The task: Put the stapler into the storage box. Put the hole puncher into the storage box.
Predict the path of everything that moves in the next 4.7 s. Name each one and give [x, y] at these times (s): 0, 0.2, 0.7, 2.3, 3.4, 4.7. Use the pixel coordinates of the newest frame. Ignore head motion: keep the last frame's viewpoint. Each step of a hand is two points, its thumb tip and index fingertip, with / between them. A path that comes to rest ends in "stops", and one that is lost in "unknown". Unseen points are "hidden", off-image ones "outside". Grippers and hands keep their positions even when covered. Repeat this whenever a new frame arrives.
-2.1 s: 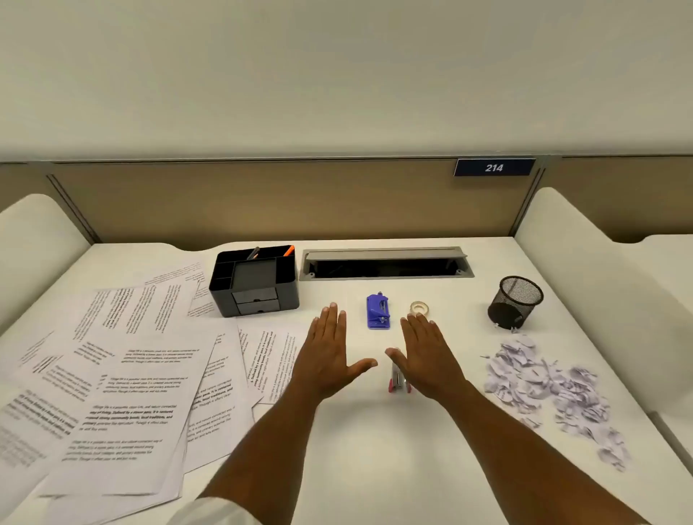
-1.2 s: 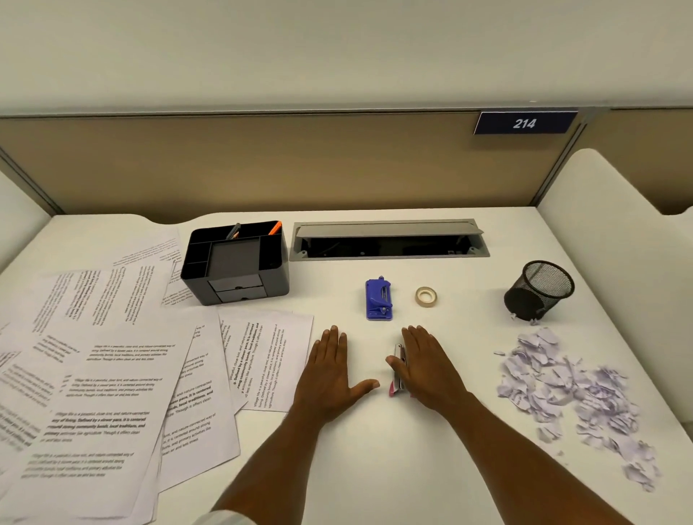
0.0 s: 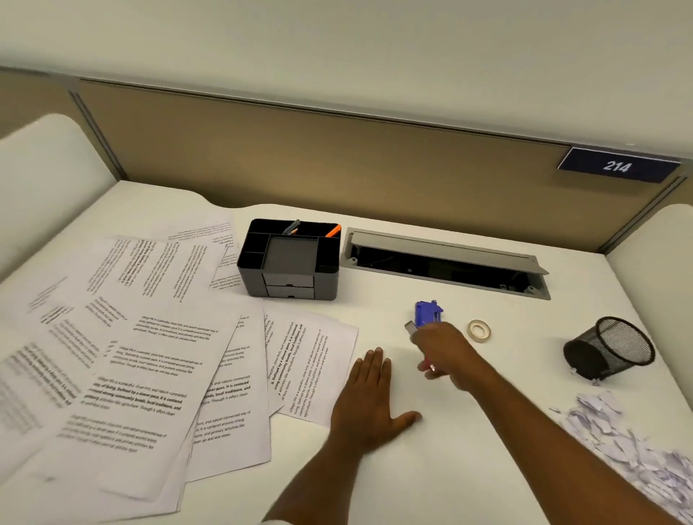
pink and silver stapler: [418, 341] [373, 283] [258, 243] [250, 260] stops
blue hole puncher: [428, 314] [428, 314] hidden hidden [428, 330] [322, 243]
left hand: [421, 409]/[386, 359] [419, 408]/[385, 367] [417, 411]/[383, 359] [383, 362]/[367, 362] [417, 404]/[388, 361] [420, 409]/[389, 370]
right hand: [414, 335]/[414, 341] [364, 274]/[366, 279] [266, 241]/[269, 235] [316, 240]/[313, 238] [413, 315]/[428, 304] [325, 250]/[326, 227]

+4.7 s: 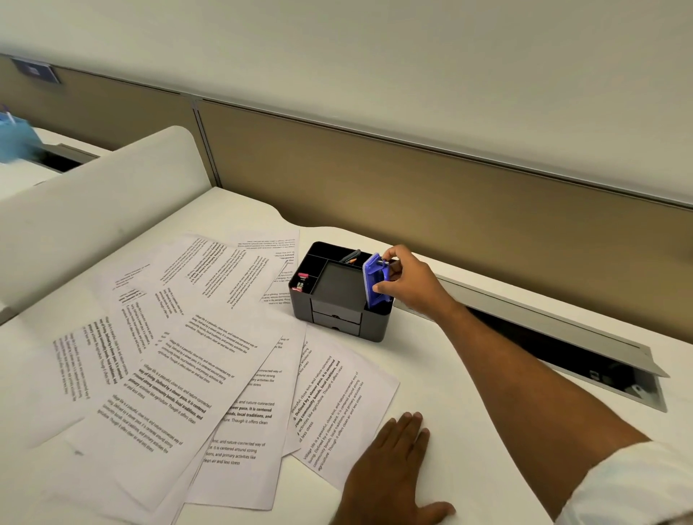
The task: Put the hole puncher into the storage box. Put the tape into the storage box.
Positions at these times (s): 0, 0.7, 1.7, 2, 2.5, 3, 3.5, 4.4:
blue hole puncher: [376, 279] [374, 297] stops
roll of tape: hidden hidden hidden [546, 424] [531, 396] [393, 283] [347, 280] [349, 281]
left hand: [456, 510]/[425, 443] [454, 507]/[424, 437] [450, 506]/[424, 433] [452, 502]/[423, 431] [450, 505]/[424, 434] [453, 504]/[423, 438] [451, 500]/[420, 445] [453, 509]/[422, 426]
right hand: [377, 288]/[383, 264] [384, 306]/[385, 300] [525, 394]/[535, 382] [525, 427]/[539, 415] [529, 407]/[526, 384] [394, 286]/[385, 268] [352, 283]/[340, 269] [365, 289]/[382, 257]

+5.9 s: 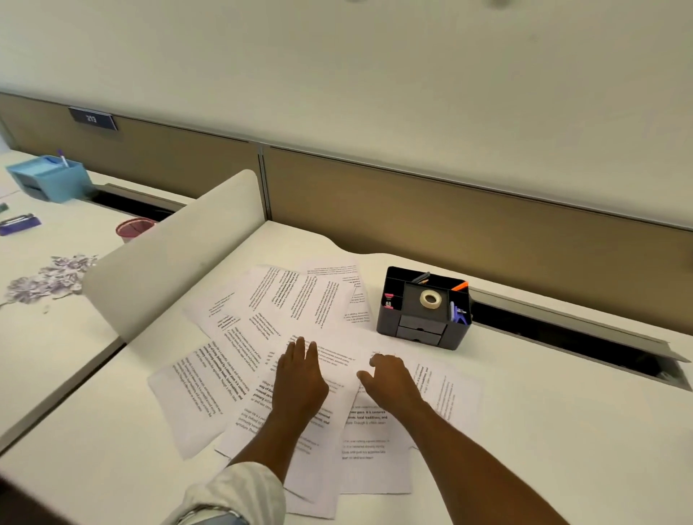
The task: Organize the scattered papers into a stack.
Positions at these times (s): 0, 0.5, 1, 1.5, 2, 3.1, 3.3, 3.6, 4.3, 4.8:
stack of printed papers: [305, 403] [301, 403] [300, 403] [299, 405] [300, 405] [349, 320] [358, 325] [347, 334] [321, 332] [319, 326]
printed paper sheet: [217, 376] [217, 376] [217, 376] [217, 376] [217, 376] [217, 376] [217, 376] [212, 370] [239, 390] [237, 360]
left hand: [314, 369]/[310, 338] [288, 363]/[267, 357] [279, 369]/[265, 356] [273, 366]/[266, 354] [278, 369]/[267, 357] [322, 299]/[322, 295] [308, 302]/[310, 317] [256, 335]/[258, 320] [245, 352]/[232, 326] [238, 328]/[239, 322]
right hand: [361, 369]/[372, 362] [349, 381]/[353, 386] [340, 386]/[348, 389] [329, 385]/[344, 382] [327, 381]/[332, 374] [380, 323]/[376, 306] [387, 328]/[386, 313] [374, 339]/[374, 325] [344, 336]/[343, 320] [340, 330]/[343, 315]

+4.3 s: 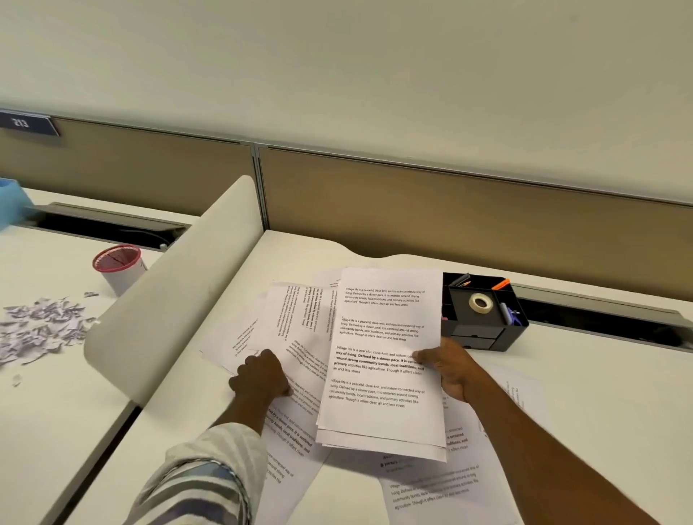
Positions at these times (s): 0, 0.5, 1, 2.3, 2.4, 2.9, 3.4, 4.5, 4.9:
stack of printed papers: [386, 359] [381, 353] [361, 343] [371, 382] [373, 383] [380, 387] [392, 386] [422, 386] [415, 381]
printed paper sheet: [284, 433] [277, 401] [288, 337] hidden hidden hidden hidden hidden hidden
printed paper sheet: [446, 476] [446, 476] [446, 476] [465, 475] [468, 474] [475, 464] [491, 450] [493, 393] hidden
left hand: [293, 393]/[268, 364] [288, 370]/[280, 359] [307, 308]/[311, 302] [343, 373]/[345, 355] [347, 375]/[347, 357] [355, 380]/[354, 361] [367, 378]/[365, 358] [391, 376]/[385, 365] [385, 370]/[378, 353]
right hand: [411, 360]/[405, 342] [407, 354]/[402, 336] [390, 340]/[381, 323] [444, 410]/[469, 403] [441, 419]/[467, 405] [448, 422]/[464, 404] [464, 412]/[460, 404] [453, 361]/[435, 360] [452, 382]/[438, 366]

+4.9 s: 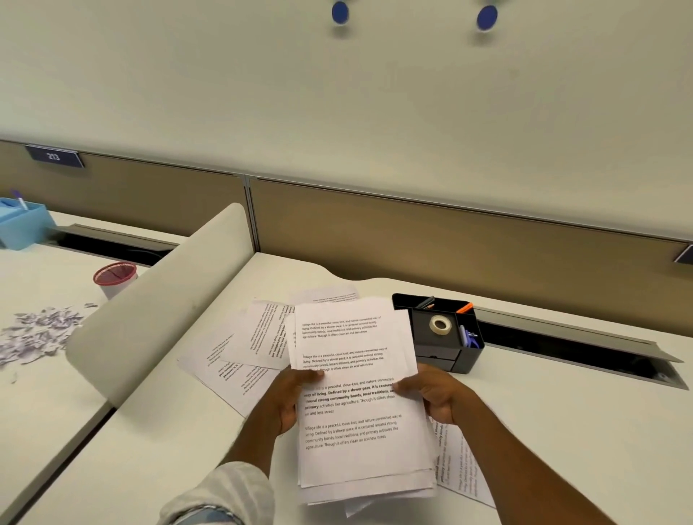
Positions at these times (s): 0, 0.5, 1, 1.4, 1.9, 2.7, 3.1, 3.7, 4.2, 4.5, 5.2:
stack of printed papers: [360, 394] [360, 393] [351, 391] [345, 395] [348, 391] [361, 403] [388, 411] [381, 407] [372, 395] [360, 389] [348, 390]
printed paper sheet: [460, 460] [460, 460] [460, 460] [448, 420] [444, 406] [465, 424] [496, 445] hidden hidden hidden hidden
left hand: [329, 381]/[329, 366] [326, 369]/[324, 357] [318, 378]/[322, 368] [316, 380]/[316, 373] [320, 377]/[324, 369] [324, 390]/[331, 378] [346, 392]/[351, 381] [345, 392]/[336, 370] [334, 378]/[342, 351] [326, 365]/[337, 339] [315, 371]/[329, 344]
right hand: [394, 396]/[387, 382] [390, 391]/[379, 377] [414, 351]/[411, 380] [420, 399]/[434, 374] [426, 415]/[441, 392] [456, 419]/[446, 405] [434, 401]/[427, 380] [408, 398]/[398, 385] [391, 389]/[391, 370] [386, 372]/[383, 359] [381, 360]/[381, 339]

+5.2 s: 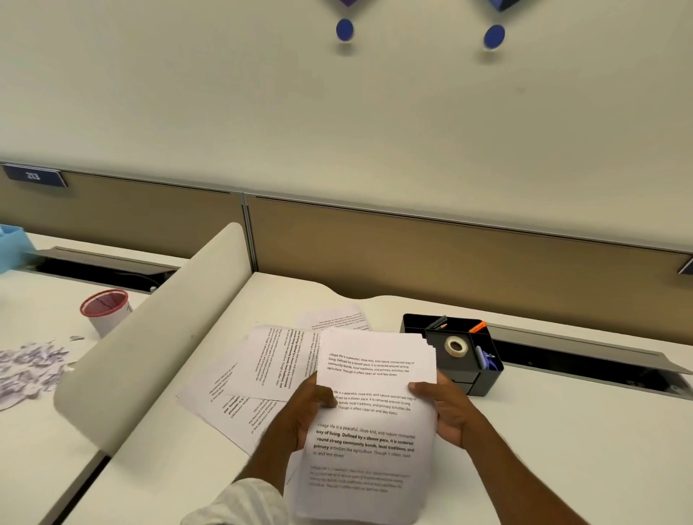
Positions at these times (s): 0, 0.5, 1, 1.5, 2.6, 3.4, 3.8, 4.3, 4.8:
stack of printed papers: [370, 427] [405, 407] [462, 360] [456, 387] [410, 370] [388, 351] [391, 352] [366, 365] [366, 401]
printed paper sheet: [281, 362] [281, 362] [281, 362] [281, 362] [291, 360] [307, 364] [304, 358] [283, 338] [298, 395]
left hand: [335, 408]/[346, 376] [375, 376]/[371, 357] [429, 345]/[423, 340] [424, 387]/[424, 379] [314, 342]/[321, 329] [317, 345]/[323, 327] [312, 337]/[318, 327] [283, 313]/[292, 309] [327, 362]/[338, 366]
right hand: [405, 393]/[401, 367] [437, 368]/[435, 332] [506, 351]/[498, 337] [485, 394]/[486, 383] [422, 395]/[423, 378] [396, 370]/[402, 356] [400, 372]/[407, 360] [384, 390]/[381, 369] [397, 415]/[386, 387]

